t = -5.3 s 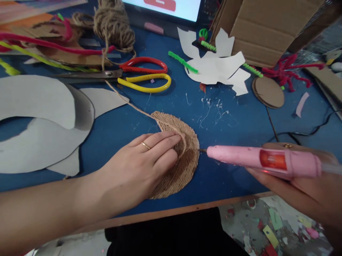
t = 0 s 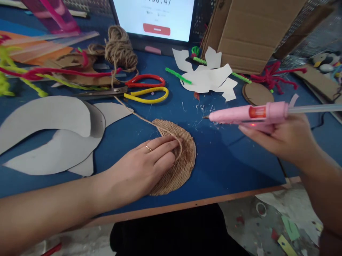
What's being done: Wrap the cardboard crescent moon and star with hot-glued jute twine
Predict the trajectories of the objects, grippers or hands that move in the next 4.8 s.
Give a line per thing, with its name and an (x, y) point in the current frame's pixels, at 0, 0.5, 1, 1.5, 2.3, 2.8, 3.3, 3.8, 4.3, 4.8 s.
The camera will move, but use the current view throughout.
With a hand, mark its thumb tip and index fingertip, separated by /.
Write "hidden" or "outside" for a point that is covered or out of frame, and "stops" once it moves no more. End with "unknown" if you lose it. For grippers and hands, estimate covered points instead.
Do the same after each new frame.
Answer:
ball of jute twine with loose strand: (120, 51) (118, 47) (121, 46) (110, 41) (132, 59) stops
left hand: (165, 162)/(175, 160) (148, 152)/(152, 167) unknown
right hand: (244, 128)/(248, 131) (261, 128)/(268, 124) (224, 169)/(222, 162) (210, 177)/(202, 192) (200, 149)/(205, 154) (198, 148)/(205, 153) (198, 146)/(203, 152) stops

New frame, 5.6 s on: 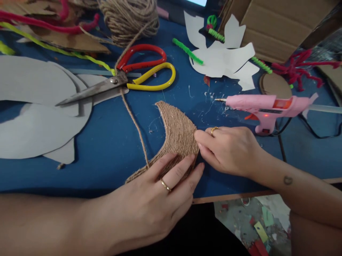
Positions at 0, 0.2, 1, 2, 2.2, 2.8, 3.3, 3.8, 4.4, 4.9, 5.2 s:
twine-covered cardboard crescent: (179, 140) (179, 140) (181, 142) (175, 135) (175, 134) (175, 134) (176, 135) stops
left hand: (183, 205)/(195, 186) (182, 203)/(193, 186) (181, 200)/(191, 186) (154, 191)/(157, 187) (154, 192)/(158, 185) (153, 190)/(154, 183) (151, 193)/(154, 183) (151, 192)/(157, 182) (151, 187)/(153, 182) (151, 187)/(154, 183) (152, 189)/(157, 182)
right hand: (200, 142)/(206, 145) (204, 137)/(210, 142) (208, 134)/(209, 132) (203, 161)/(184, 160) (205, 160)/(183, 160) (200, 157)/(185, 152) (183, 160)/(175, 141) (180, 160)/(172, 135) (188, 147)/(174, 132) (190, 142)/(173, 136) (193, 138)/(176, 135)

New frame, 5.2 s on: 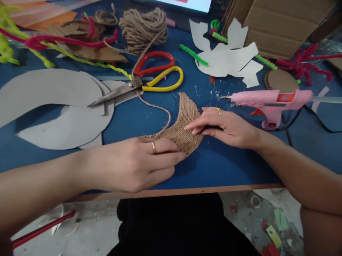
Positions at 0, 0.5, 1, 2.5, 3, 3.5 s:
left hand: (167, 173)/(170, 170) (168, 172)/(172, 169) (168, 174)/(169, 171) (167, 171)/(165, 169) (166, 171)/(169, 174) (160, 165)/(184, 155)
right hand: (201, 131)/(186, 129) (203, 128)/(186, 128) (200, 133)/(184, 124) (188, 151)/(178, 117) (197, 147)/(190, 133) (200, 153)/(191, 142)

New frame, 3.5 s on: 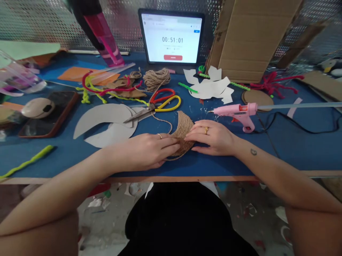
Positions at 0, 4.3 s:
twine-covered cardboard crescent: (182, 137) (140, 196)
left hand: (165, 155)/(181, 149) (144, 205)/(145, 196)

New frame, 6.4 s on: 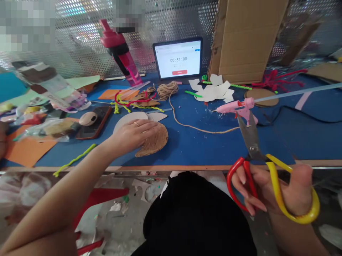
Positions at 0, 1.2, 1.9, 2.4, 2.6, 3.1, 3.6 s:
twine-covered cardboard crescent: (156, 139) (156, 138) (156, 138) (151, 140) (151, 140) (169, 112) (180, 114)
red and yellow handled scissors: (256, 156) (256, 164) (178, 106) (169, 112) (169, 112) hidden hidden
left hand: (151, 136)/(161, 129) (140, 82)/(134, 78) (116, 136)/(121, 135) (117, 142)/(121, 139) (116, 143)/(120, 140) (127, 118)/(141, 109) (154, 101)/(159, 102)
right hand: (315, 167)/(245, 189) (256, 180)/(242, 179) (180, 110)/(187, 105) (152, 148)/(158, 156) (154, 150)/(161, 160) (180, 95)/(179, 100) (195, 103)/(193, 103)

